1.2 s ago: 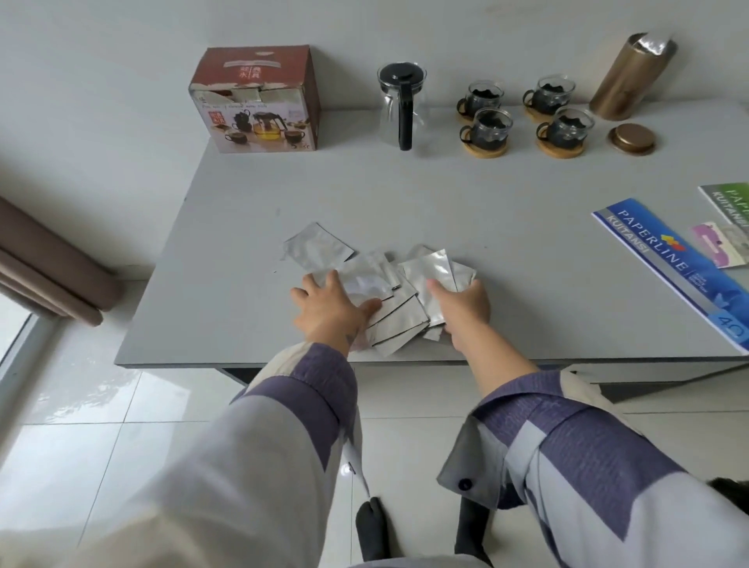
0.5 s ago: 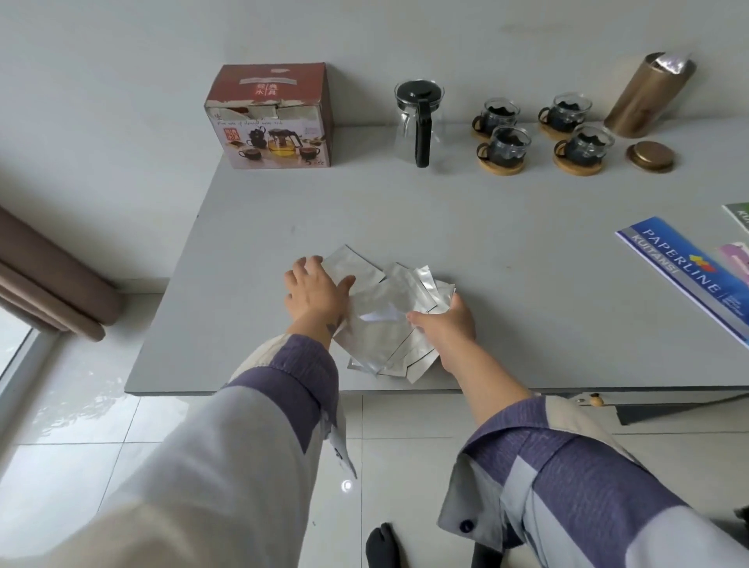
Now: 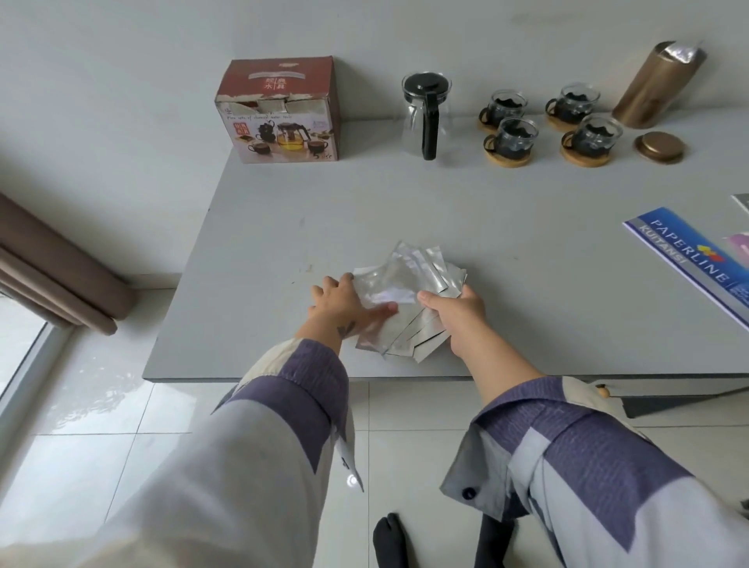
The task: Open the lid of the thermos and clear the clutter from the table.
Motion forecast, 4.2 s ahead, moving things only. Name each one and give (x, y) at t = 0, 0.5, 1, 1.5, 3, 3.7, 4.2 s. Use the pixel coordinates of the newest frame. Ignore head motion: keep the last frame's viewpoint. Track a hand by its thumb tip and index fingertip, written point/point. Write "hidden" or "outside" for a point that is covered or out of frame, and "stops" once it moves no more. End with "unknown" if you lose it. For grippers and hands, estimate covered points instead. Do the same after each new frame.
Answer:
bunch of silver foil packets: (404, 300) (498, 280) outside outside hidden hidden hidden
blue Paperline receipt book: (696, 265) (696, 265) (696, 265) (696, 265) (696, 265) (691, 288) (690, 295)
green Paperline receipt book: (743, 201) (743, 201) (743, 201) (743, 201) (743, 201) (743, 201) outside
small pink and white packet: (741, 244) (741, 244) (741, 244) (741, 244) (741, 244) (740, 247) outside
left hand: (397, 304)/(351, 277) (473, 275)/(443, 242) outside outside outside (682, 259)/(635, 211) (673, 261)/(625, 206)
right hand: (419, 297)/(433, 285) (542, 274)/(537, 273) outside outside outside (738, 257)/outside outside

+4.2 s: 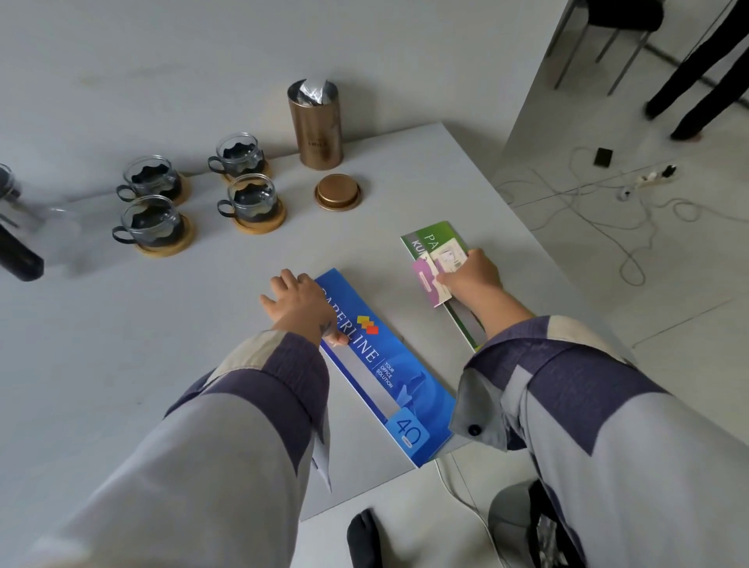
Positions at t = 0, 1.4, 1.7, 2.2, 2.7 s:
blue Paperline receipt book: (380, 365) (421, 216) (406, 182) (431, 234) (374, 132)
green Paperline receipt book: (454, 287) (469, 184) (443, 165) (418, 177) (410, 172)
small pink and white packet: (440, 272) (453, 144) (431, 140) (402, 145) (389, 131)
left hand: (346, 341)/(299, 282) (389, 145)/(380, 143) (382, 126)/(387, 122) (396, 140)/(386, 149) (395, 158)/(386, 141)
right hand: (431, 274)/(461, 262) (450, 147)/(451, 138) (430, 143)/(430, 133) (403, 146)/(418, 140) (391, 126)/(408, 125)

